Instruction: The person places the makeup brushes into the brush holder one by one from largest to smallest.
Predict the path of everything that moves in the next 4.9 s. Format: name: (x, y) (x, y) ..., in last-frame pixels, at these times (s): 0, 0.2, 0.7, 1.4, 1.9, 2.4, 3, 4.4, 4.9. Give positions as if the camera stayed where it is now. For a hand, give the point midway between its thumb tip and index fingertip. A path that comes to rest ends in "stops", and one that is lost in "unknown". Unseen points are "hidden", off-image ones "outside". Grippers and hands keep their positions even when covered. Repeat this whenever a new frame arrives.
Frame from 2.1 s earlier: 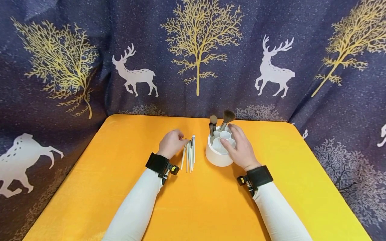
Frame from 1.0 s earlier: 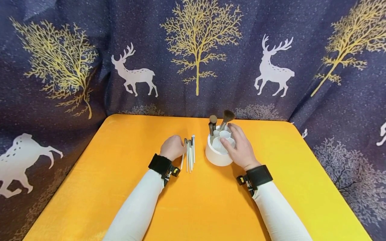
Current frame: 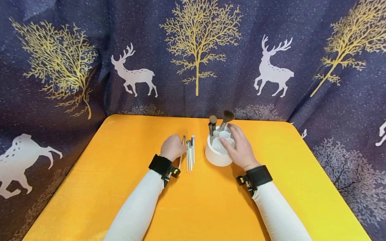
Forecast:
thin white brush with dark tip: (182, 151) (183, 149) (185, 141) (191, 133) (191, 131) (195, 128) (200, 126) (210, 138) (210, 138)
left hand: (182, 149) (183, 147) (185, 136) (189, 131) (190, 129) (192, 125) (197, 125) (196, 126) (190, 128)

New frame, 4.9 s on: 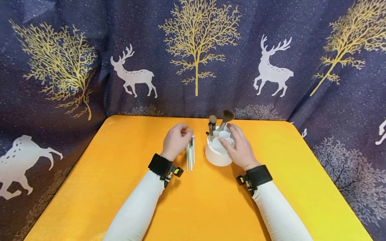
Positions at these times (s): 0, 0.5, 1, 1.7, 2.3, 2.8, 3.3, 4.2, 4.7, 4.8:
left hand: (190, 129) (188, 136) (187, 148) (187, 152) (185, 151) stops

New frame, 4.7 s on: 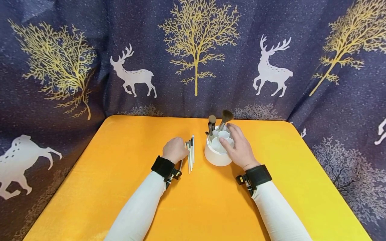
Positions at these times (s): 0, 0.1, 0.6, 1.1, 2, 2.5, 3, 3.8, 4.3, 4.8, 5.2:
thin white brush with small tan tip: (183, 159) (183, 159) (182, 159) (182, 159) (182, 159) (182, 153) (186, 142) (195, 130) (198, 127) (201, 130) (210, 135)
left hand: (183, 153) (183, 153) (183, 153) (183, 153) (183, 152) (183, 148) (184, 138) (192, 126) (195, 125) (198, 128) (201, 125)
right hand: (223, 132) (223, 132) (226, 132) (232, 130) (224, 133) stops

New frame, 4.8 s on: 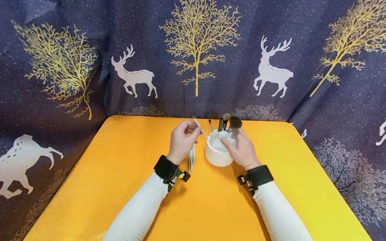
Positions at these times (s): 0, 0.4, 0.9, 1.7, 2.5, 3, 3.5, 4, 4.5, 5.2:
thin white brush with small tan tip: (201, 131) (211, 135) stops
left hand: (199, 128) (201, 126) (192, 126) (187, 143) (186, 151) stops

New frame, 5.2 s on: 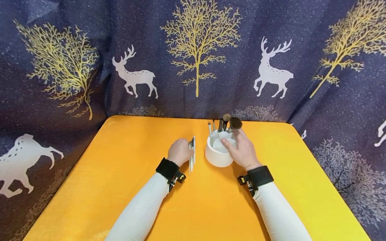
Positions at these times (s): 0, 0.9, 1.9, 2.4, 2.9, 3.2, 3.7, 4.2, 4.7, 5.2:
thin white brush with rounded brown tip: (190, 159) (190, 157) (194, 138) (198, 131) (199, 129) (201, 129) (203, 130) (213, 134) stops
left hand: (189, 153) (189, 151) (194, 132) (196, 127) (196, 124) (198, 125) (199, 127) (203, 127) (194, 130) (190, 142)

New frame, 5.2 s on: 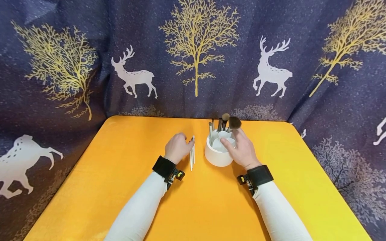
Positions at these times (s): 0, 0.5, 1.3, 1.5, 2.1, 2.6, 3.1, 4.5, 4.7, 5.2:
slim white brush with fine dark tip: (191, 157) (191, 157) (191, 157) (191, 157) (192, 157) (191, 158) (191, 157) (197, 138) (198, 136) (201, 130)
left hand: (189, 142) (190, 150) (191, 152) (190, 153) (191, 154) (191, 153) (191, 153) (196, 132) (196, 130) (198, 127)

